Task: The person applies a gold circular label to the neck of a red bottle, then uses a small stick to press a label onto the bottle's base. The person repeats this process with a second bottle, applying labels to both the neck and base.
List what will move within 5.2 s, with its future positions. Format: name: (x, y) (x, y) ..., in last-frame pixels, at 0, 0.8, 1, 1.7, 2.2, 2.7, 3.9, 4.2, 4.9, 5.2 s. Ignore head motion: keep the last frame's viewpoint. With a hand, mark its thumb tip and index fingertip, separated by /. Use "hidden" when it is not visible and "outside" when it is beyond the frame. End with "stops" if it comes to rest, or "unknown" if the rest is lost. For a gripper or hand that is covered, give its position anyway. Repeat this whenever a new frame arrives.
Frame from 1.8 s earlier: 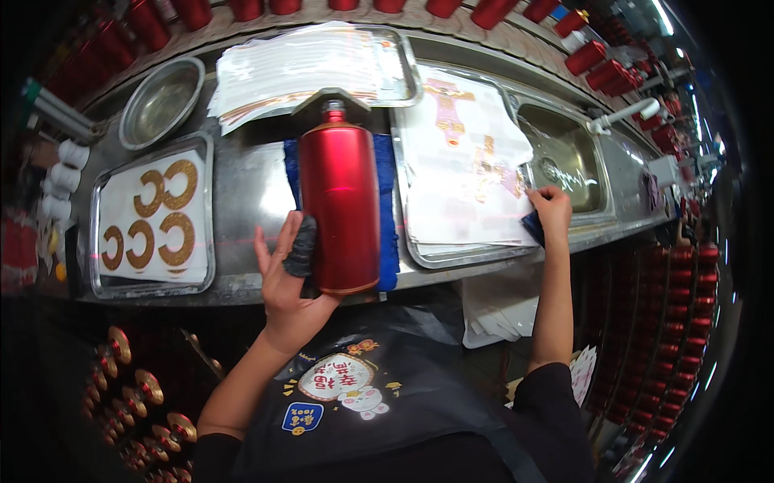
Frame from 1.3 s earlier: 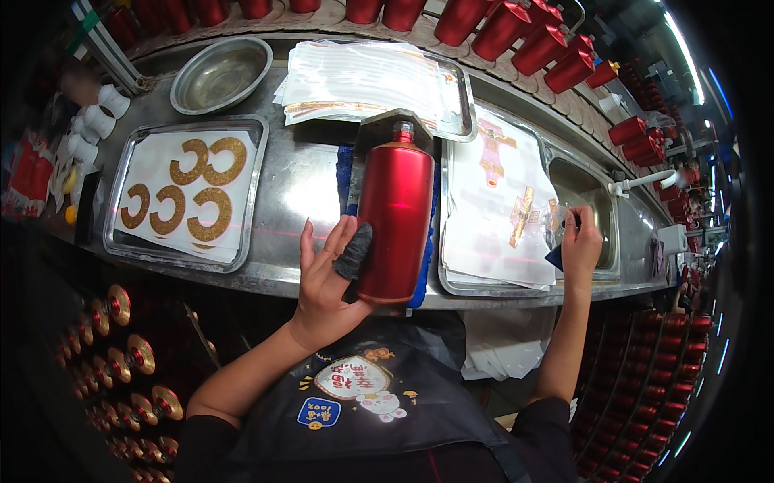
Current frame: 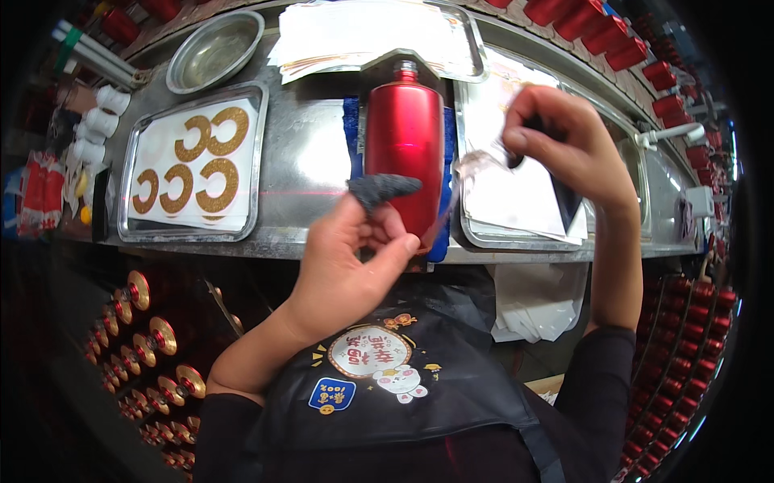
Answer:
clear decal with gold lettering: (469, 175) (490, 198) (437, 188) (407, 182) (396, 175) (394, 172) (407, 171) stops
dark blue scraper: (565, 199) (596, 211) (539, 186) (482, 159) (463, 151) hidden hidden hidden hidden hidden
left hand: (413, 242)/(410, 190) (439, 245)/(438, 177) (398, 240)/(378, 174) (371, 220)/(344, 165) (348, 207)/(326, 165) (392, 214)/(356, 152) (410, 222)/(400, 141) (407, 238)/(390, 146) (398, 222)/(356, 135) (368, 195)/(347, 127)
right hand: (509, 144)/(512, 140) (548, 155)/(549, 150) (483, 132)/(488, 123) (426, 104)/(425, 97) (435, 84)/(436, 76) (416, 234)/(422, 155) (412, 212)/(413, 128) (416, 231)/(416, 145) (419, 226)/(418, 137) (426, 220)/(427, 135)

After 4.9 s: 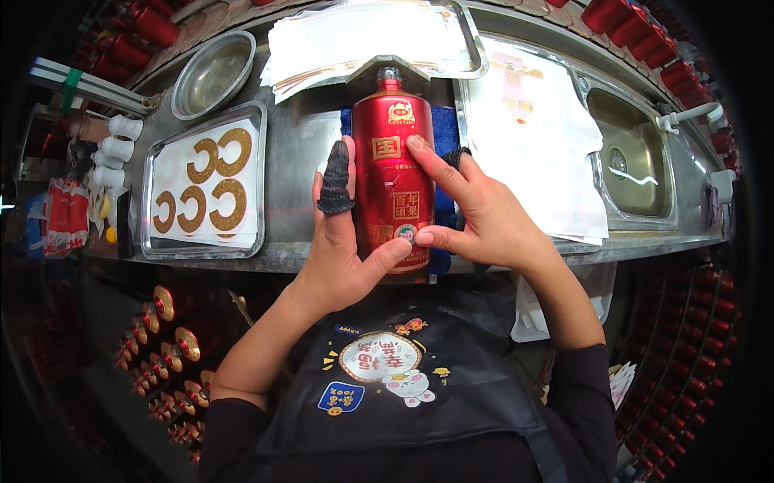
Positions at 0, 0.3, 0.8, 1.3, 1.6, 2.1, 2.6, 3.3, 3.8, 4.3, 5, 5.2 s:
left hand: (396, 235)/(345, 150) (363, 210)/(338, 141) (367, 221)/(338, 147) (377, 230)/(345, 150) (386, 246)/(344, 154) (382, 232)/(348, 158) unknown
right hand: (417, 238)/(412, 144) (423, 231)/(422, 141) (423, 236)/(417, 141) (425, 253)/(433, 142) (422, 250)/(431, 141) (423, 249)/(417, 169) (417, 227)/(414, 141) (416, 227)/(414, 138) (430, 228)/(430, 148) (423, 244)/(428, 157) (415, 240)/(416, 156) (413, 239)/(414, 156)

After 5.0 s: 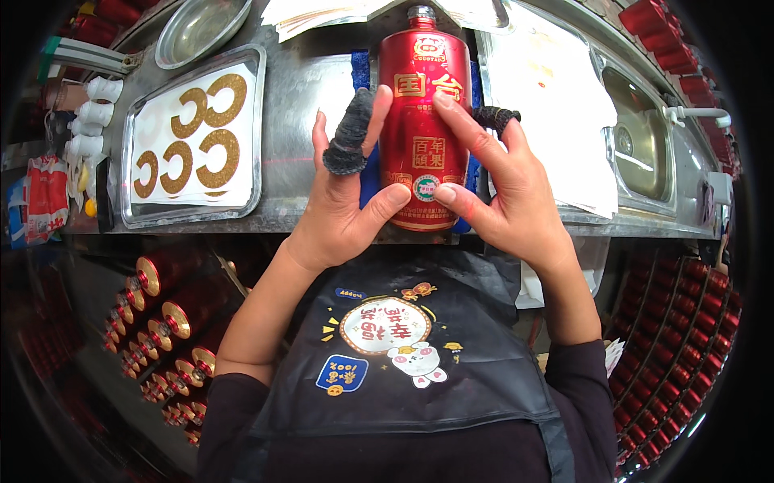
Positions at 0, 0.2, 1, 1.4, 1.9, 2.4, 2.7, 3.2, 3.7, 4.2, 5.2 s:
clear decal with gold lettering: (428, 127) (426, 126) (423, 127) (431, 126) (429, 125) (428, 126) (433, 132) (437, 127) (436, 130) (435, 124) (390, 126)
dark blue scraper: hidden hidden (532, 208) (505, 233) (503, 243) (552, 171) (450, 198) outside (475, 99) (411, 209) (489, 186)
left hand: (406, 192)/(378, 98) (406, 192)/(380, 99) (385, 181)/(347, 95) (394, 186)/(352, 105) (395, 187)/(352, 105) (401, 205)/(349, 110) (411, 214)/(353, 115) (416, 218)/(366, 117) (427, 207)/(371, 110) (355, 182)/(311, 108) (435, 239)/(384, 126)
right hand: (439, 197)/(445, 105) (437, 196)/(442, 105) (501, 135)/(500, 95) (460, 190)/(476, 117) (453, 200)/(474, 119) (566, 121)/(547, 104) (457, 205)/(449, 169) (430, 6)/outside (468, 95)/(477, 60) (415, 237)/(393, 244) (489, 176)/(498, 172)

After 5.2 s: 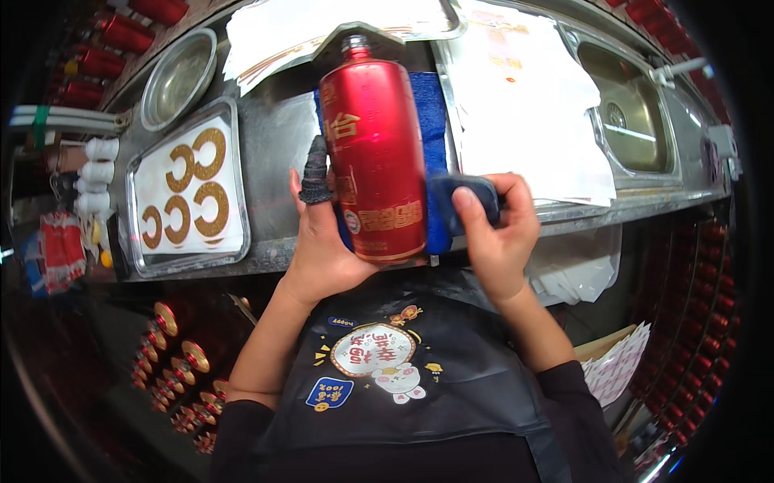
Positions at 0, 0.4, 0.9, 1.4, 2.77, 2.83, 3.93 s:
clear decal with gold lettering: (347, 163) (338, 169) (347, 163) (399, 157) (399, 165) (398, 166) (360, 166)
dark blue scraper: (462, 202) (457, 212) (453, 198) (385, 261) (449, 237) (439, 256) (439, 243)
left hand: (417, 262)/(351, 159) (405, 259)/(348, 171) (405, 242)/(339, 147) (406, 240)/(332, 154) (365, 247)/(327, 152) (388, 256)/(343, 156) (393, 243)/(343, 154)
right hand: (460, 192)/(470, 186) (452, 212)/(463, 199) (447, 197)/(458, 187) (391, 258)/(390, 243) (443, 269)/(425, 255) (450, 270)/(438, 257) (428, 243)/(419, 230)

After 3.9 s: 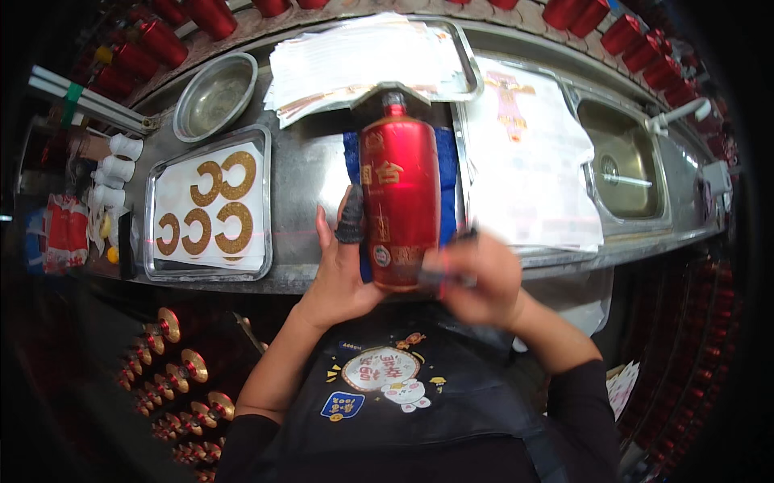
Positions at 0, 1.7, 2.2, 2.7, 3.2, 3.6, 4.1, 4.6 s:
red bottle: (399, 197) (360, 349) outside (304, 459) hidden hidden hidden hidden
clear decal with gold lettering: (382, 205) (415, 386) outside hidden hidden hidden hidden hidden
dark blue scraper: (445, 275) (476, 322) (386, 384) (416, 344) (449, 318) (472, 297) (497, 274) hidden
red bottle: hidden hidden hidden hidden outside outside outside (242, 171)
left hand: (401, 276)/(366, 193) (276, 316)/(264, 300) outside (294, 472)/(298, 479) (223, 263)/(215, 261) outside outside (171, 121)/(199, 116)
right hand: (435, 275)/(430, 263) (451, 332)/(420, 305) (350, 382)/(284, 401) (371, 344)/(311, 336) (450, 324)/(420, 283) (521, 242)/(539, 205) (486, 236)/(500, 192) (388, 239)/(390, 162)

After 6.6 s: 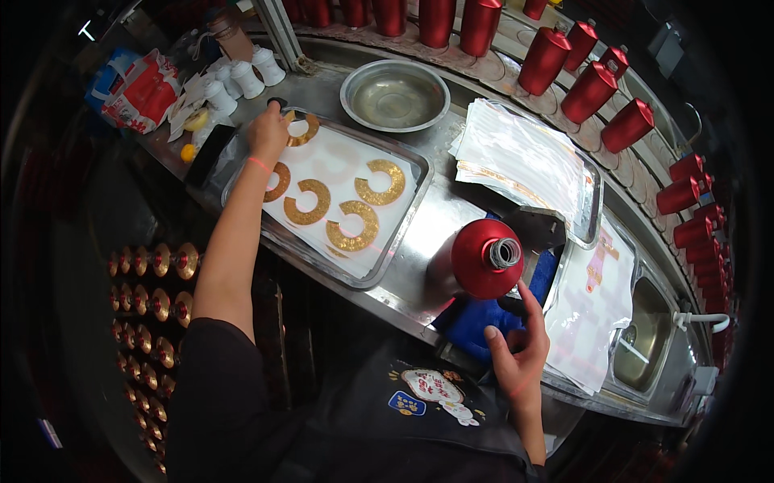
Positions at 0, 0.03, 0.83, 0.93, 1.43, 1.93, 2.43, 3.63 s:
dark blue scraper: hidden hidden (445, 363) (480, 377) (539, 307) hidden hidden hidden
gold C-shaped label: (299, 127) (300, 127) (417, 293) (451, 300) (488, 262) (492, 269) (488, 271) (484, 272)
left hand: (288, 120)/(279, 114) (288, 119)/(279, 114) (400, 275)/(378, 224) (428, 284)/(405, 226) (461, 259)/(446, 235) (473, 266)/(457, 214) (480, 276)/(458, 219) (475, 268)/(457, 211)
right hand: (488, 332)/(521, 285) (486, 336)/(518, 289) (445, 303)/(440, 292) (484, 316)/(485, 301) (530, 255)/(529, 228) (509, 264)/(524, 212) (503, 272)/(524, 204) (510, 263)/(521, 204)

